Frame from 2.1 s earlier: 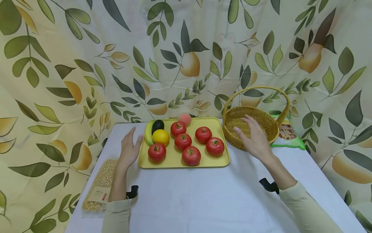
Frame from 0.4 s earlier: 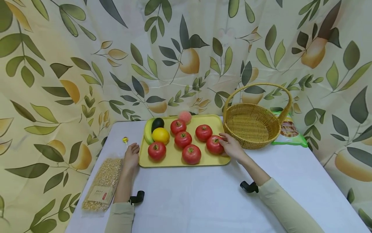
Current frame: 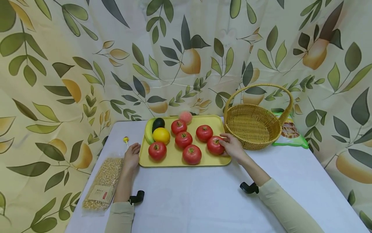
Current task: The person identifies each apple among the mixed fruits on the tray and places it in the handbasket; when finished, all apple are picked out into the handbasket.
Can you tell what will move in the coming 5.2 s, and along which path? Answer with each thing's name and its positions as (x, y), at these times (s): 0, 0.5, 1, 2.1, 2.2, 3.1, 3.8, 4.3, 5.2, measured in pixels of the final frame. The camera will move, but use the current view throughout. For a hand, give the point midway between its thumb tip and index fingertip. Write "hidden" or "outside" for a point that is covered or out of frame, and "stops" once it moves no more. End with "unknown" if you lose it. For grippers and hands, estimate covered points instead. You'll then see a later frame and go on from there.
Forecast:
red apple: (216, 146) (216, 146) (216, 146) (219, 140) (220, 139) (223, 135) (227, 130) (231, 126) (236, 121)
right hand: (226, 138) (227, 138) (227, 138) (230, 133) (231, 132) (235, 127) (239, 122) (242, 118) (249, 113)

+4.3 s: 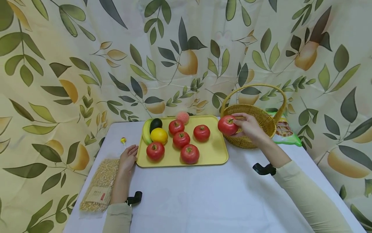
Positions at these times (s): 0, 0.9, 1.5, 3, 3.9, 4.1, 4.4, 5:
red apple: (228, 126) (233, 120) stops
right hand: (238, 118) (245, 113) (246, 111) (243, 113) (245, 112) (245, 112) (249, 110) (250, 107)

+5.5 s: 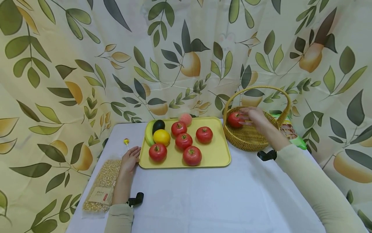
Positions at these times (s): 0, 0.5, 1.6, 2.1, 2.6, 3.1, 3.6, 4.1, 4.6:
right hand: (247, 110) (239, 114) (223, 125) (218, 127) (214, 129) (214, 129) (214, 128) (214, 127) (217, 125)

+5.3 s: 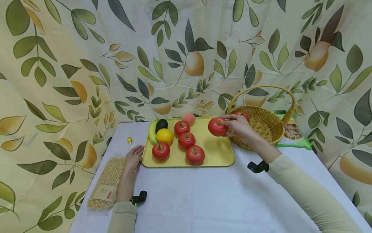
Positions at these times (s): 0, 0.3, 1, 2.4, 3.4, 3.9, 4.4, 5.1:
red apple: (218, 127) (223, 125) (238, 125) stops
right hand: (228, 121) (233, 119) (248, 118) (249, 122) (250, 122) (251, 122) (252, 118) (234, 125)

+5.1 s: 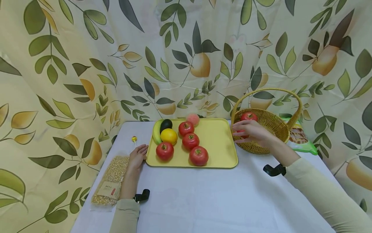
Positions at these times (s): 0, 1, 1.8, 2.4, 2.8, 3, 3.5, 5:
red apple: (199, 156) (199, 156) (198, 156) (199, 156) (201, 155) (203, 155) (206, 151) (221, 137)
right hand: (239, 127) (216, 143) (208, 150) (209, 149) (212, 148) (213, 147) (217, 145) (232, 131)

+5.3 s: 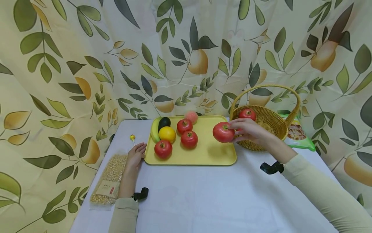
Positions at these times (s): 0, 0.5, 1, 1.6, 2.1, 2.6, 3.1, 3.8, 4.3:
red apple: (224, 132) (230, 129) (239, 128) (246, 128) (251, 130) (252, 132) (250, 134) stops
right hand: (234, 126) (240, 122) (249, 122) (256, 121) (260, 123) (259, 126) (257, 127) (255, 127) (257, 118)

